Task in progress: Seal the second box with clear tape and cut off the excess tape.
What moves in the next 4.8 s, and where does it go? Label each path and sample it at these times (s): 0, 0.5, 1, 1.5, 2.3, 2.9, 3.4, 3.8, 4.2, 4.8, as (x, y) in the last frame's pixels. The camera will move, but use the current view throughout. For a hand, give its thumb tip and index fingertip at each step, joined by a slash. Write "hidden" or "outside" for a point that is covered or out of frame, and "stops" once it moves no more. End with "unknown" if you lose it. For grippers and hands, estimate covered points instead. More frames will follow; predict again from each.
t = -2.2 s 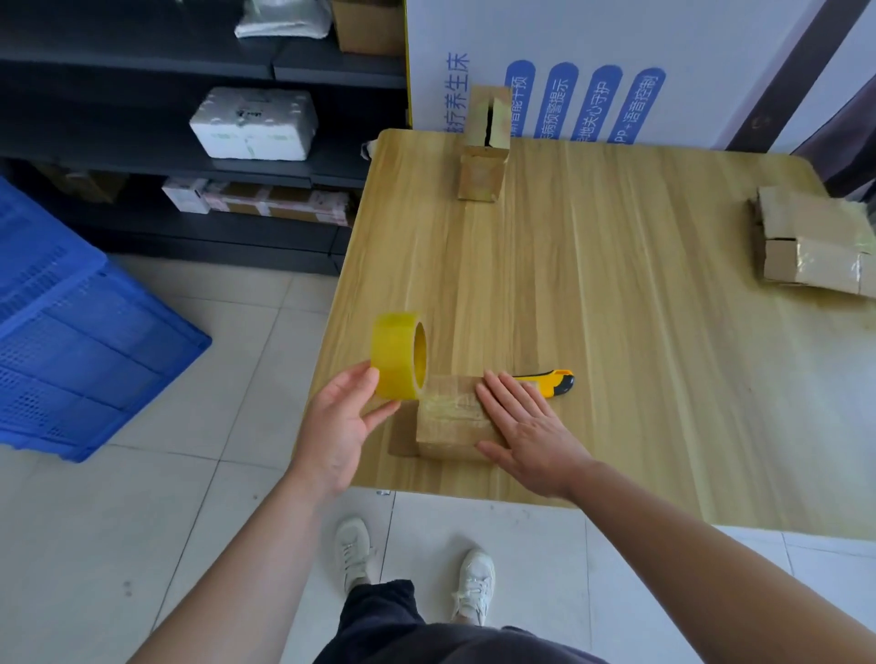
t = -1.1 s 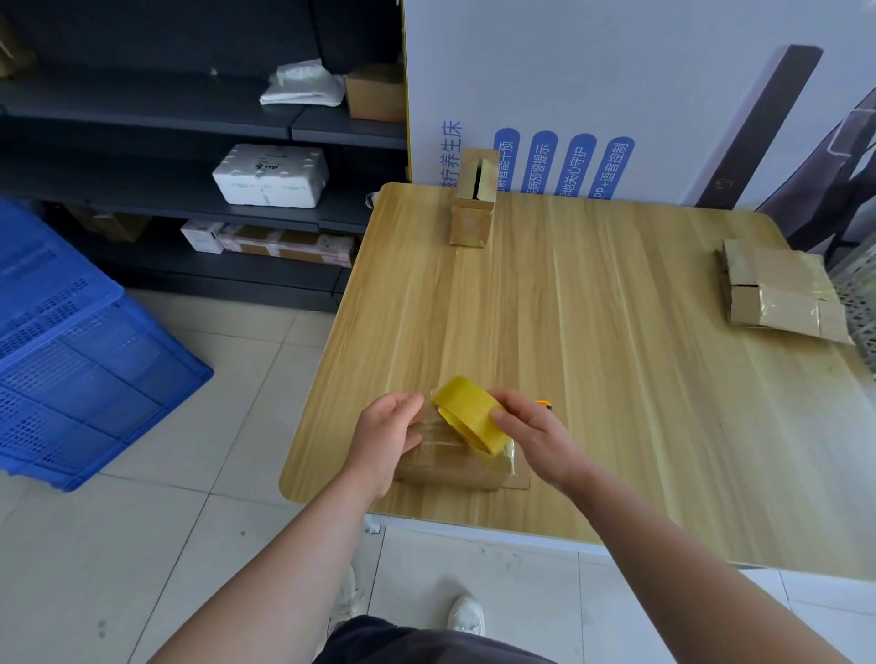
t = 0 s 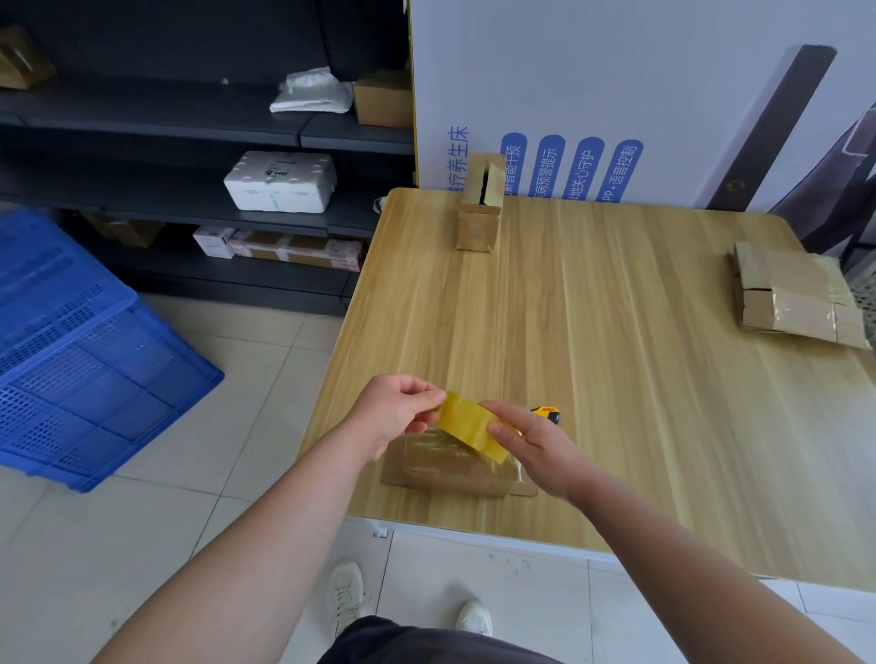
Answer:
yellowish clear tape roll: (474, 427) (473, 421) (475, 418) (484, 437) (482, 438) (503, 438) (497, 442) stops
left hand: (442, 396)/(439, 397) (431, 370)/(432, 380) (406, 435)/(427, 429) (437, 422)/(444, 424) (438, 422)/(444, 424) (397, 422)/(396, 430) (385, 424)/(393, 428) (391, 426)/(399, 431) (407, 438)/(401, 437) (437, 452)/(428, 403)
right hand: (489, 424)/(472, 409) (488, 414)/(472, 399) (494, 408)/(472, 401) (496, 416)/(474, 420) (490, 416)/(469, 422) (476, 413)/(503, 424) (452, 416)/(488, 421) (452, 412)/(483, 412) (454, 412)/(488, 420) (455, 412)/(489, 420)

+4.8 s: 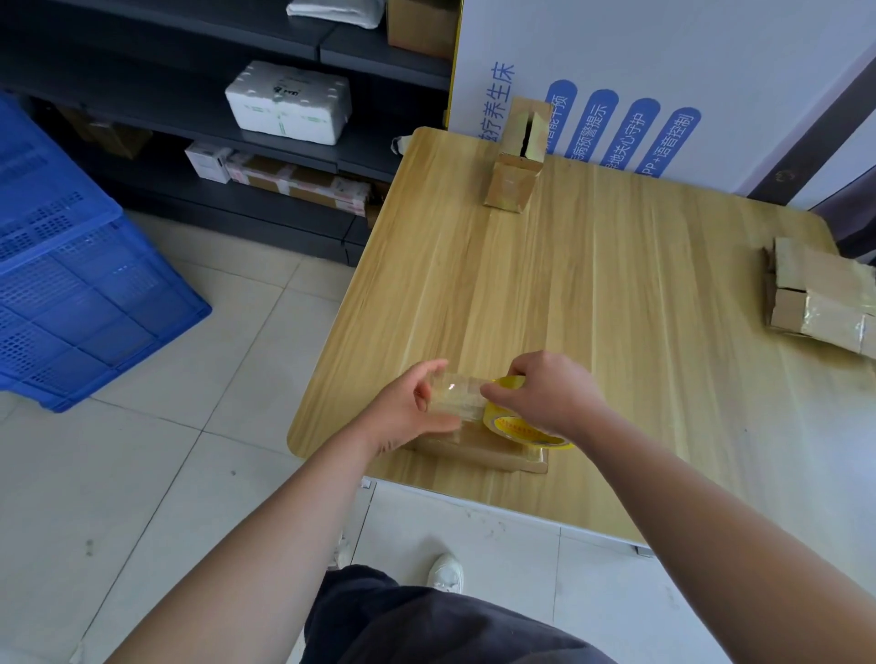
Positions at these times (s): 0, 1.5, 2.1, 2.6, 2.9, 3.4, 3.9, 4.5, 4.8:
yellowish clear tape roll: (523, 416) (500, 432) (512, 448) (516, 448) (516, 449) (504, 443) (512, 446) (510, 445) (487, 437)
small taped cardboard box: (474, 429) (450, 367) (448, 372) (443, 365) (444, 372) (432, 357) (433, 357) (432, 353) (426, 340)
yellow and black utility knife: hidden (541, 395) (541, 395) (541, 395) (541, 395) (541, 395) (541, 395) (532, 392) (517, 388)
left hand: (458, 420)/(450, 367) (440, 359)/(426, 319) (457, 375)/(459, 334) (481, 388)/(477, 346) (489, 403)/(479, 346) (460, 384)/(459, 356) (472, 403)/(463, 355) (484, 412)/(459, 356) (463, 403)/(448, 342)
right hand: (484, 382)/(517, 393) (494, 394)/(517, 424) (505, 417)/(526, 448) (524, 429)/(522, 451) (525, 429)/(518, 448) (516, 430)/(503, 436) (521, 433)/(508, 437) (536, 398)/(523, 398) (515, 394)/(514, 372)

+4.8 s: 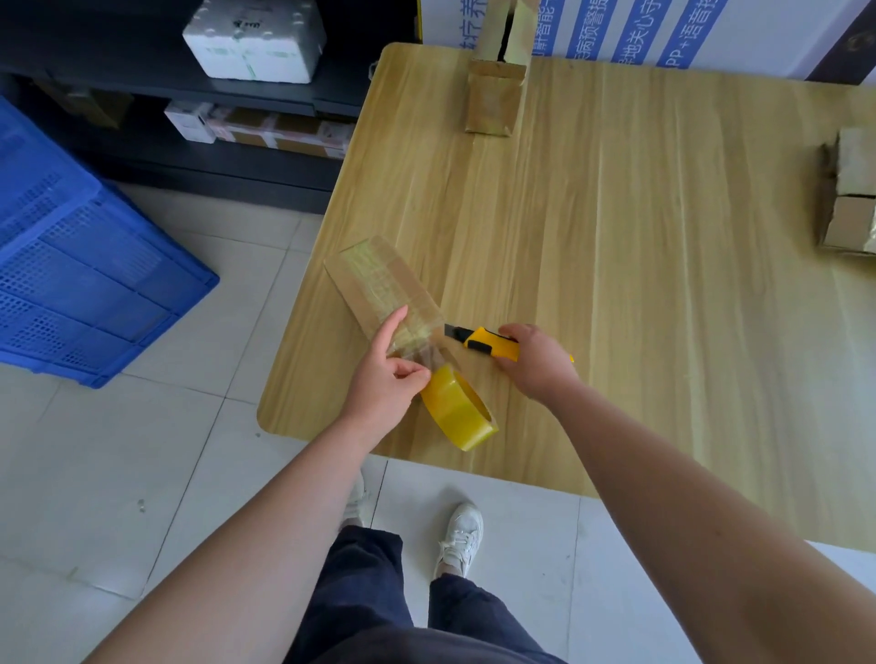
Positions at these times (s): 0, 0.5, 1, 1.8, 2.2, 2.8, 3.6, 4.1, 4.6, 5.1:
yellowish clear tape roll: (458, 407) (457, 408) (453, 423) (428, 432) (407, 428) (411, 423) (394, 384) (438, 282) (472, 228) (464, 243)
small taped cardboard box: (387, 301) (389, 301) (390, 302) (391, 302) (391, 301) (394, 303) (399, 314) (407, 332) stops
yellow and black utility knife: (501, 346) (514, 337) (498, 353) (534, 378) stops
left hand: (431, 370)/(407, 303) (434, 370)/(411, 305) (434, 374)/(412, 303) (427, 390)/(408, 301) (404, 389)/(393, 304) (404, 385)/(394, 307) (349, 341)/(357, 329) (309, 239)/(313, 238) (331, 234)/(326, 235) (343, 264)/(318, 256)
right hand: (500, 353)/(500, 328) (520, 347)/(513, 351) (487, 352)/(503, 363) (416, 337)/(418, 290) (410, 347)/(420, 293) (429, 339)/(421, 296) (435, 361)/(422, 322) (409, 263)/(469, 293) (424, 207)/(483, 214) (424, 239)/(468, 232)

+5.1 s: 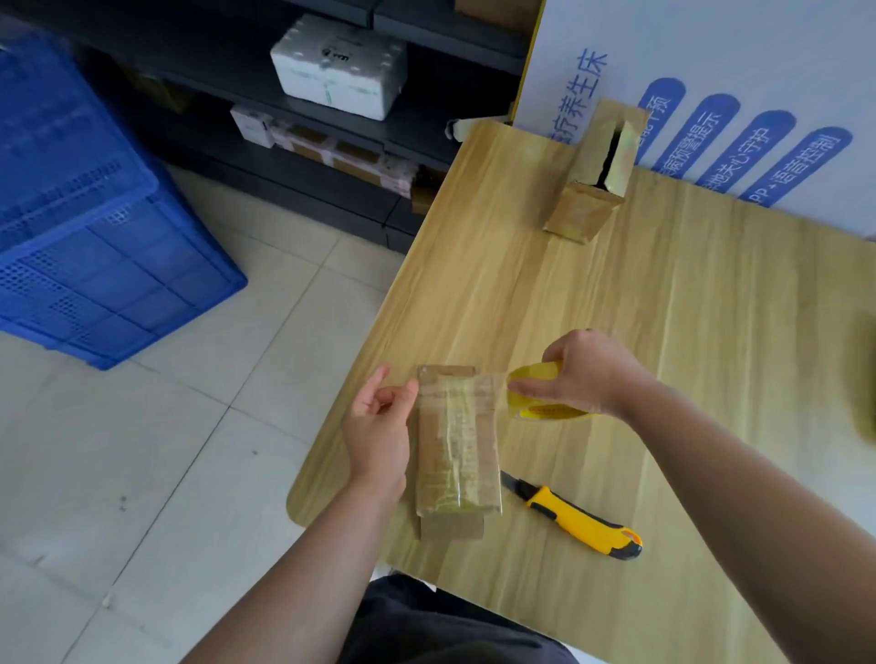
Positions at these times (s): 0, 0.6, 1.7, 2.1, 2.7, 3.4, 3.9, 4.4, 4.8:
yellowish clear tape roll: (545, 392) (544, 395) (466, 434) (480, 471) (482, 467) (477, 474) (474, 481) (467, 484) (459, 483)
small taped cardboard box: (457, 448) (457, 448) (403, 402) (404, 404) (411, 405) (410, 406) (400, 419) stops
yellow and black utility knife: (578, 520) (578, 520) (578, 520) (578, 520) (578, 520) (578, 520) (578, 520) (550, 500) (538, 458)
left hand: (415, 383)/(388, 361) (417, 381)/(394, 361) (404, 349)/(412, 325) (444, 388)/(420, 338) (450, 410)/(420, 338) (454, 406)/(425, 334) (442, 460)/(432, 466) (452, 445)/(451, 444) (447, 431)/(437, 436)
right hand: (507, 382)/(548, 377) (506, 385)/(546, 380) (468, 405)/(486, 437) (485, 439)/(494, 480) (490, 441)/(501, 480) (489, 451)/(497, 490) (485, 458)/(488, 492) (529, 499)/(538, 478) (532, 460)/(524, 461)

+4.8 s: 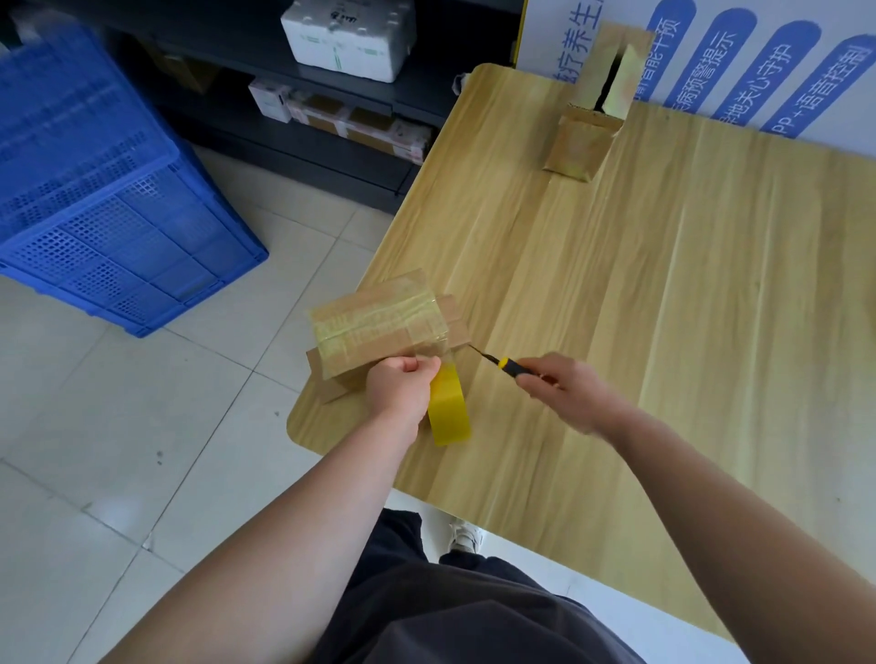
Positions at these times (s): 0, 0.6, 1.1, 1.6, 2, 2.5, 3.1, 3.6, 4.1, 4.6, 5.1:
yellowish clear tape roll: (448, 404) (431, 402) (425, 408) (367, 408) (421, 416) (441, 407) (490, 364) (465, 386) stops
small taped cardboard box: (382, 329) (382, 329) (385, 306) (389, 304) (473, 313) stops
yellow and black utility knife: (520, 370) (523, 371) (536, 402) stops
left hand: (436, 353)/(427, 360) (432, 349)/(427, 363) (414, 353)/(405, 362) (355, 338)/(357, 355) (418, 344)/(409, 363) (435, 333)/(425, 349) (413, 268)/(405, 276) (414, 269)/(408, 273) (411, 270)/(408, 280) (409, 276)/(404, 286) (419, 289)/(388, 277)
right hand: (518, 379)/(512, 383) (524, 378)/(533, 370) (428, 332)/(431, 277) (441, 336)/(434, 282) (529, 329)/(492, 263) (511, 338)/(493, 262) (486, 348)/(528, 387) (458, 342)/(507, 385) (462, 351)/(497, 386) (464, 342)/(497, 383) (458, 351)/(483, 385)

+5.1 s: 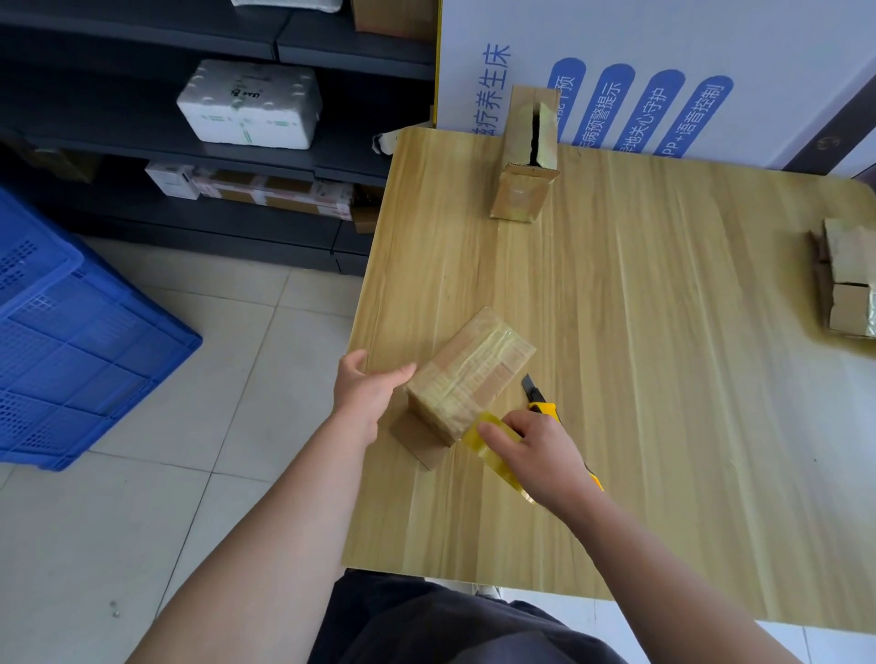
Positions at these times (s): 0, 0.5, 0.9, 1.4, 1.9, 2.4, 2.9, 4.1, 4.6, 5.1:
yellowish clear tape roll: (497, 453) (496, 452) (517, 483) (516, 478) (516, 476) (515, 473) (499, 473) (469, 482) (443, 504) (395, 491)
yellow and black utility knife: (547, 416) (547, 416) (547, 416) (547, 416) (547, 416) (547, 416) (581, 442) (571, 472) stops
left hand: (415, 364)/(375, 355) (430, 360)/(428, 350) (427, 361)/(425, 347) (477, 413)/(440, 355) (480, 409)/(440, 353) (488, 436)/(479, 446) (471, 423)/(466, 438) (459, 425)/(448, 441) (436, 447)/(426, 451) (380, 453)/(379, 460)
right hand: (480, 423)/(515, 452) (483, 418)/(514, 451) (512, 451)/(532, 487) (515, 448)/(541, 480) (518, 447)/(530, 476) (520, 445)/(526, 476) (553, 450)/(564, 425) (524, 420)/(531, 400) (471, 404)/(467, 359) (470, 402)/(466, 358)

